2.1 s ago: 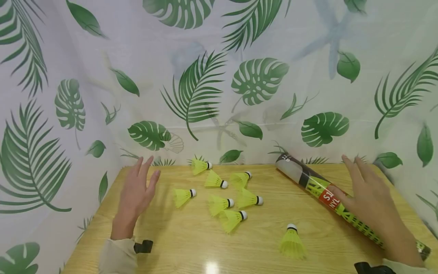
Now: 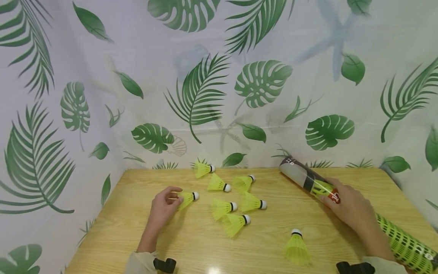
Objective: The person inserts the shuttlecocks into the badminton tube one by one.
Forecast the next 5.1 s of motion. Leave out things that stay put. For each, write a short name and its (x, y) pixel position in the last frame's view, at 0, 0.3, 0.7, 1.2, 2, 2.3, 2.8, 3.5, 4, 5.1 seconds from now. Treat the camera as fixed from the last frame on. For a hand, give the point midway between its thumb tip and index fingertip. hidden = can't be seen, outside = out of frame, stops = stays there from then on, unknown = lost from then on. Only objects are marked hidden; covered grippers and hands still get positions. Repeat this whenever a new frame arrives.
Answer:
red and black shuttlecock tube: (346, 208) (346, 208) (347, 203) (347, 195) (347, 189) (343, 193) (345, 197) (338, 192) stops
yellow shuttlecock: (186, 199) (187, 199) (187, 199) (185, 200) (186, 199) (186, 197) (185, 195) (185, 192) (186, 185) (192, 173)
left hand: (193, 190) (193, 191) (192, 190) (189, 190) (189, 190) (189, 188) (188, 187) (187, 184) (187, 178) (192, 166)
right hand: (320, 184) (319, 184) (321, 180) (321, 172) (322, 170) (317, 171) (317, 170) (310, 168) (313, 169) (311, 172)

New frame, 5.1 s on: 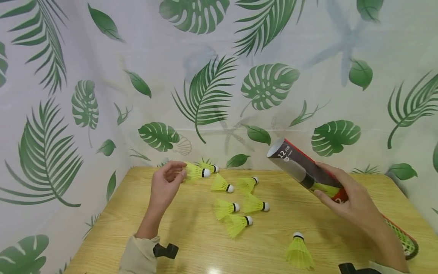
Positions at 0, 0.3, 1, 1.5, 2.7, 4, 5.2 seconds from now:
red and black shuttlecock tube: (342, 198) (340, 199) (337, 199) (336, 199) (332, 199) (330, 198) (328, 197)
yellow shuttlecock: (196, 173) (200, 170) (210, 159) (221, 152) (250, 151) (264, 150) (262, 153)
left hand: (196, 166) (198, 164) (209, 154) (218, 148) (247, 146) (264, 152) (257, 153)
right hand: (315, 176) (313, 177) (309, 178) (307, 178) (304, 178) stops

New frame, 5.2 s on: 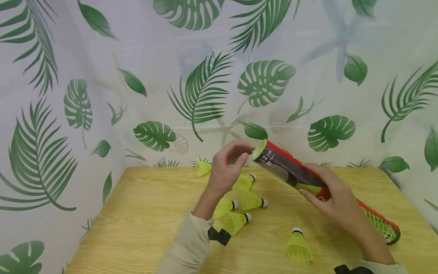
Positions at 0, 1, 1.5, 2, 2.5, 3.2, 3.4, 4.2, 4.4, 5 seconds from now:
yellow shuttlecock: (226, 207) (226, 207) (226, 207) (227, 206) (226, 205) (219, 196) (219, 193) (219, 175) (220, 172) (226, 157)
left hand: (255, 150) (222, 179) (223, 189) (229, 196) (229, 196) (222, 187) (221, 185) (218, 170) (219, 167) (225, 154)

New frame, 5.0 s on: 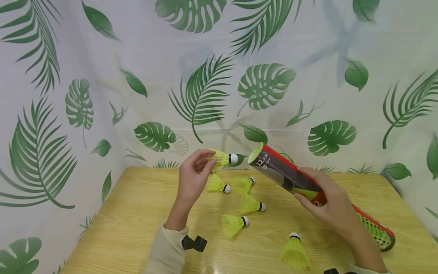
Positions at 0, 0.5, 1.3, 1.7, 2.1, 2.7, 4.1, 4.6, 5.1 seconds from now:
yellow shuttlecock: (224, 159) (239, 150) (253, 152) (256, 151) (257, 151) hidden hidden hidden hidden
left hand: (223, 156) (238, 146) (255, 149) (259, 151) (261, 151) (262, 152) (289, 243) (297, 241) (286, 236)

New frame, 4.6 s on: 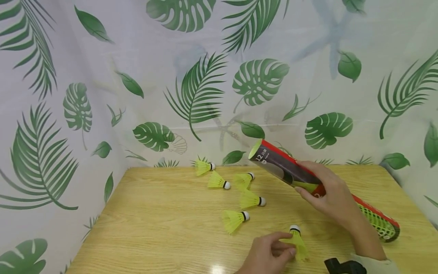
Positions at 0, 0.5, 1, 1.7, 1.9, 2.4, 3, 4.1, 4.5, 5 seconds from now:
yellow shuttlecock: (296, 242) (286, 244) (276, 228) (250, 198) (243, 188) (235, 171) (232, 153) (247, 149) (252, 148) (254, 149)
left hand: (296, 234) (285, 229) (273, 211) (248, 184) (242, 177) (233, 164) (230, 148) (245, 143) (253, 145) (257, 148)

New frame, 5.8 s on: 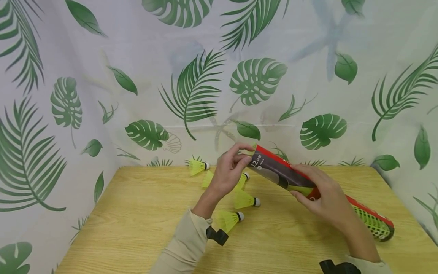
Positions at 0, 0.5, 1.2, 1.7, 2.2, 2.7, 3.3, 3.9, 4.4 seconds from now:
yellow shuttlecock: (246, 199) (246, 199) (246, 199) (246, 199) (248, 201) (246, 202) (242, 192) (231, 178) (223, 172)
left hand: (256, 152) (248, 158) (243, 181) (244, 187) (248, 193) (246, 192) (241, 183) (227, 171) (221, 167)

